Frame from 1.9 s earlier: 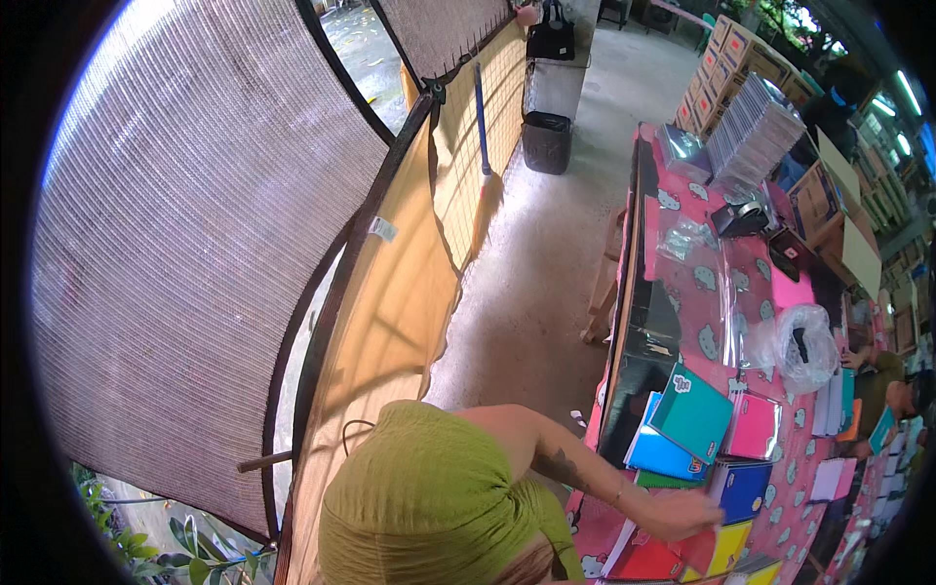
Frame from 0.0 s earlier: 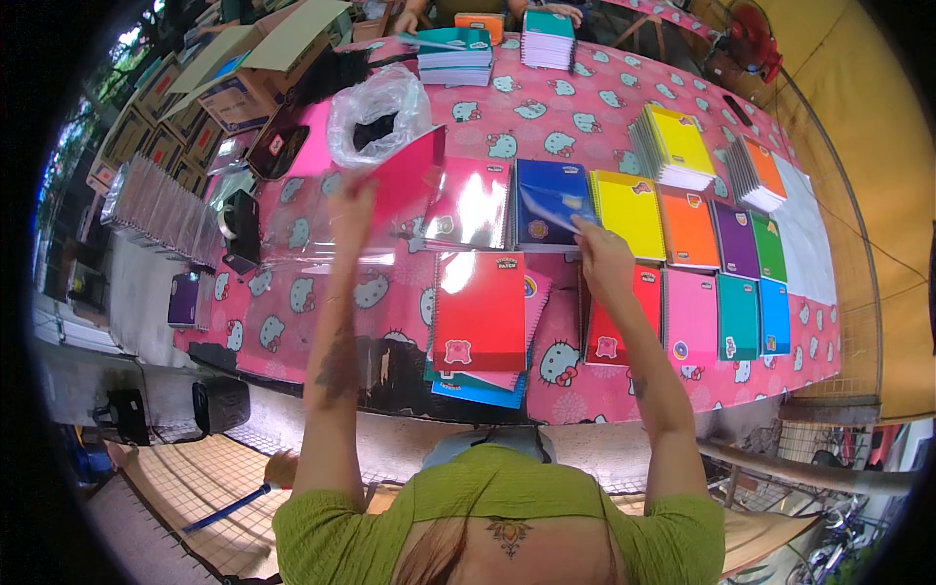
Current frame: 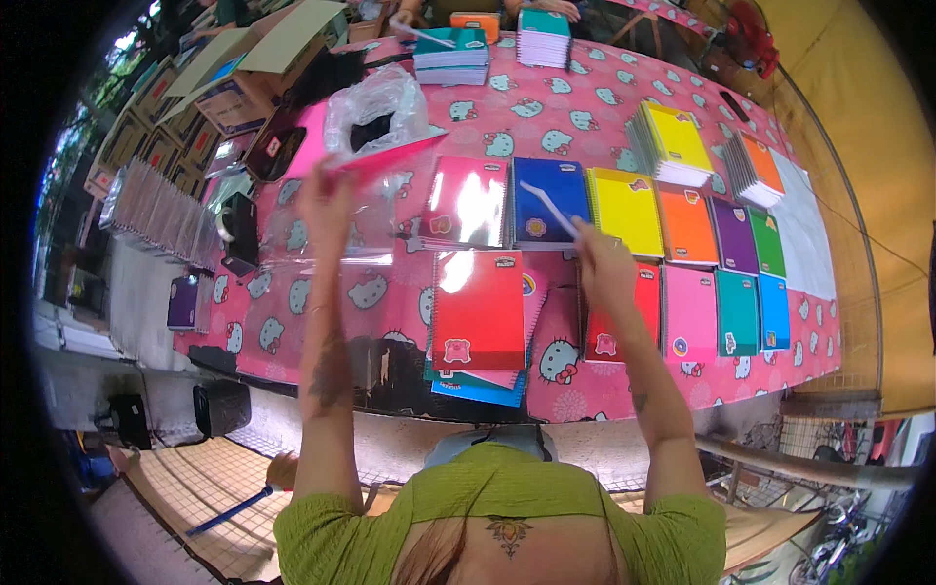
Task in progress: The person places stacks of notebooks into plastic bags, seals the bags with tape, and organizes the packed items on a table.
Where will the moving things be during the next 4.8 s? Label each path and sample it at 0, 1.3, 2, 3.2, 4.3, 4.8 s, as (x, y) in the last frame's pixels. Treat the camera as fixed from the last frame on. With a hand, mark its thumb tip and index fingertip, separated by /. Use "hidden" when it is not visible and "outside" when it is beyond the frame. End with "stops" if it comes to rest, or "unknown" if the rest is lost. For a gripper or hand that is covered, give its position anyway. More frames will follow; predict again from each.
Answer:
hot pink notebook: (383, 155) (504, 328) hidden hidden hidden hidden
dark blue notebook: (553, 209) (542, 364) hidden hidden hidden hidden
yellow notebook: (624, 212) (361, 229) (463, 323) (463, 323) hidden hidden
orange notebook: (686, 224) (609, 253) (515, 325) hidden hidden hidden
purple notebook: (734, 235) (734, 235) (734, 235) (391, 296) (557, 360) hidden
green notebook: (768, 243) (768, 243) (768, 243) (551, 356) (585, 378) (585, 378)
teal notebook: (737, 313) (737, 313) (737, 313) (737, 313) (429, 201) (494, 351)
light blue notebook: (774, 313) (774, 313) (774, 313) (774, 313) (706, 303) (562, 388)
left hand: (341, 174)/(329, 157) (263, 111)/(258, 87) (701, 236)/(701, 214) (431, 281)/(414, 247) (457, 347)/(457, 313) (635, 380)/(650, 331)
right hand: (565, 264)/(559, 242) (631, 295)/(654, 245) (696, 240)/(702, 232) (517, 357)/(537, 308) (675, 323)/(690, 293) (667, 309)/(679, 291)

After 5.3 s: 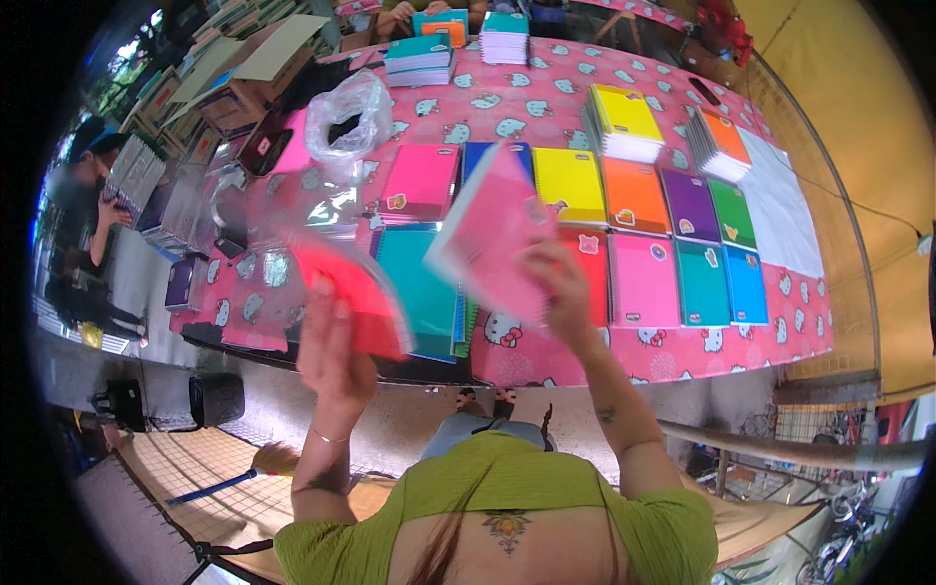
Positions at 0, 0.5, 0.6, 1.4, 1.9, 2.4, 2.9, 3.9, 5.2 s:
red notebook: (351, 297) (428, 292) (428, 292) hidden hidden hidden hidden hidden hidden
light pink notebook: (494, 237) (478, 260) (478, 260) hidden hidden hidden hidden hidden hidden
hot pink notebook: (420, 181) (420, 181) (419, 180) (394, 280) (448, 250) (448, 250) hidden hidden hidden
dark blue notebook: (483, 161) (483, 161) (487, 168) (422, 357) (405, 359) hidden hidden hidden hidden
yellow notebook: (569, 186) (569, 186) (569, 186) (569, 186) (566, 184) (483, 83) (445, 274) (445, 274) hidden
orange notebook: (635, 196) (635, 196) (635, 196) (635, 196) (633, 193) (641, 151) (517, 289) (517, 289) hidden
purple notebook: (690, 206) (690, 206) (690, 206) (690, 206) (690, 206) (690, 206) (690, 206) (359, 217) (515, 305)
green notebook: (733, 214) (733, 214) (733, 214) (733, 214) (733, 214) (733, 214) (733, 214) (658, 168) (477, 269)
teal notebook: (702, 282) (702, 282) (702, 282) (702, 282) (702, 282) (702, 282) (702, 282) (702, 282) (545, 318)
light blue notebook: (746, 285) (746, 285) (746, 285) (746, 285) (746, 285) (746, 285) (746, 285) (746, 285) (750, 260)
left hand: (350, 328)/(347, 295) (388, 190)/(374, 172) (395, 196)/(384, 185) (401, 274)/(389, 240) (560, 189)/(542, 173) (442, 121)/(433, 102) (389, 250)/(353, 212) (359, 194)/(318, 154) (481, 232)/(460, 191)
right hand: (531, 283)/(522, 263) (487, 206)/(479, 193) (505, 185)/(502, 174) (450, 262)/(488, 236) (599, 199)/(617, 197) (642, 193)/(650, 177) (624, 211)/(637, 194) (647, 210)/(650, 193) (750, 283)/(774, 244)

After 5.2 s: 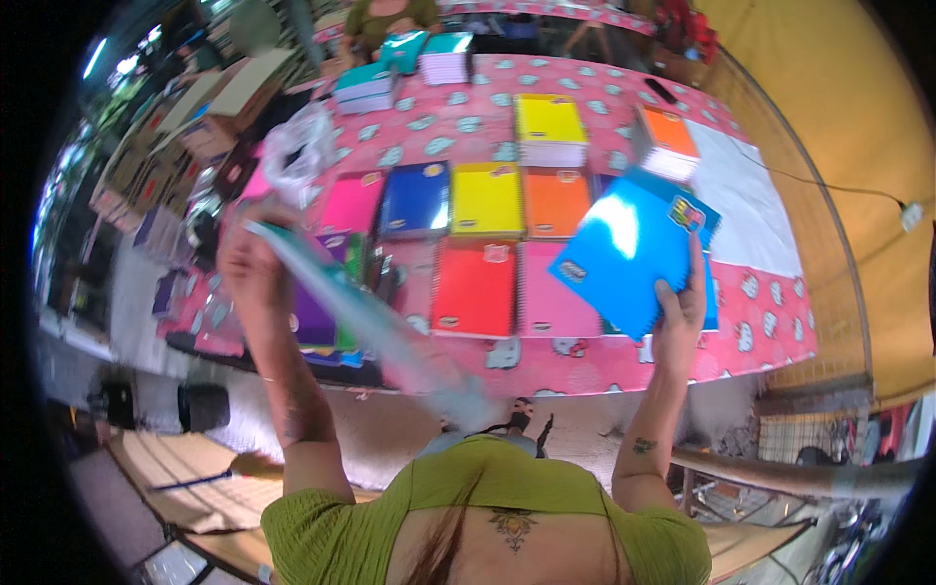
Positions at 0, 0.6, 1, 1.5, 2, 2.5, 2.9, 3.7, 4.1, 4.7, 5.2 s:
teal notebook: (358, 314) (295, 297) (295, 297) (295, 297) (329, 232) (364, 233) hidden hidden hidden hidden hidden
light blue notebook: (629, 252) (325, 289) (325, 289) (325, 289) hidden hidden hidden hidden hidden hidden hidden
red notebook: (474, 288) (474, 288) (447, 286) (176, 317) (349, 303) (362, 303) (362, 303) hidden hidden hidden hidden
light pink notebook: (554, 297) (554, 297) (556, 297) (436, 246) (419, 286) (409, 313) hidden hidden hidden hidden hidden
hot pink notebook: (350, 202) (350, 202) (350, 202) (350, 202) (350, 202) (327, 201) (213, 194) (307, 274) (307, 274) hidden hidden
dark blue notebook: (414, 199) (414, 199) (414, 199) (414, 199) (414, 199) (418, 190) (336, 287) (338, 329) (338, 329) hidden hidden
yellow notebook: (486, 199) (486, 199) (486, 199) (486, 199) (486, 199) (486, 199) (486, 199) (488, 194) (216, 78) (296, 284) (296, 284)
orange notebook: (556, 202) (556, 202) (556, 202) (556, 202) (556, 202) (556, 202) (556, 202) (581, 212) (388, 187) (323, 306) (323, 306)
purple notebook: (603, 184) (603, 184) (603, 184) (603, 184) (603, 184) (603, 184) (603, 184) (603, 184) (603, 184) (603, 184) (612, 203)
left hand: (259, 243)/(281, 214) (398, 306)/(391, 273) (429, 300)/(438, 273) (151, 245)/(161, 214) (307, 266)/(297, 229) (304, 198)/(300, 195) (190, 140)/(188, 110) (457, 190)/(449, 189) (193, 45)/(191, 37) (414, 68)/(410, 40) (593, 215)/(582, 203)
right hand: (652, 280)/(687, 233) (535, 287)/(562, 266) (562, 315)/(601, 275) (476, 260)/(491, 213) (343, 265)/(381, 241) (429, 210)/(428, 195) (305, 338)/(302, 308) (601, 215)/(613, 195) (430, 222)/(454, 166) (536, 217)/(557, 195) (688, 227)/(707, 209)

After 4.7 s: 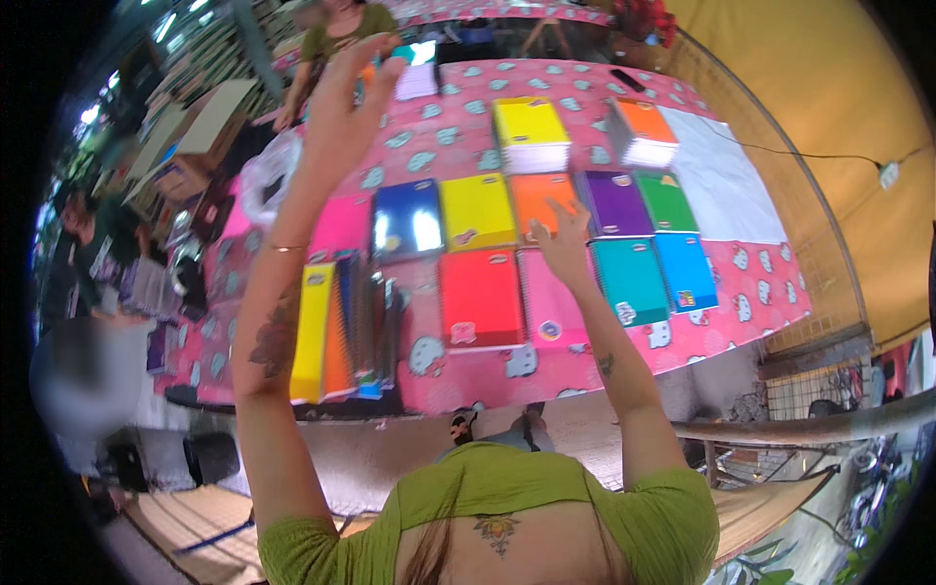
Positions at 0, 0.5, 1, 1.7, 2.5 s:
purple notebook: (614, 203) (603, 196) (352, 64) (290, 344) (290, 344)
green notebook: (665, 202) (660, 201) (504, 175) (334, 332) (334, 332)
teal notebook: (630, 281) (630, 281) (630, 281) (630, 281) (230, 242)
light blue notebook: (686, 271) (686, 271) (686, 271) (686, 271) (592, 208)
left hand: (405, 82)/(396, 52) (583, 211)/(570, 201) unknown
right hand: (533, 222)/(551, 197) (675, 211)/(691, 191) (549, 223)/(589, 154) (627, 271)/(648, 255) (569, 249)/(593, 215)

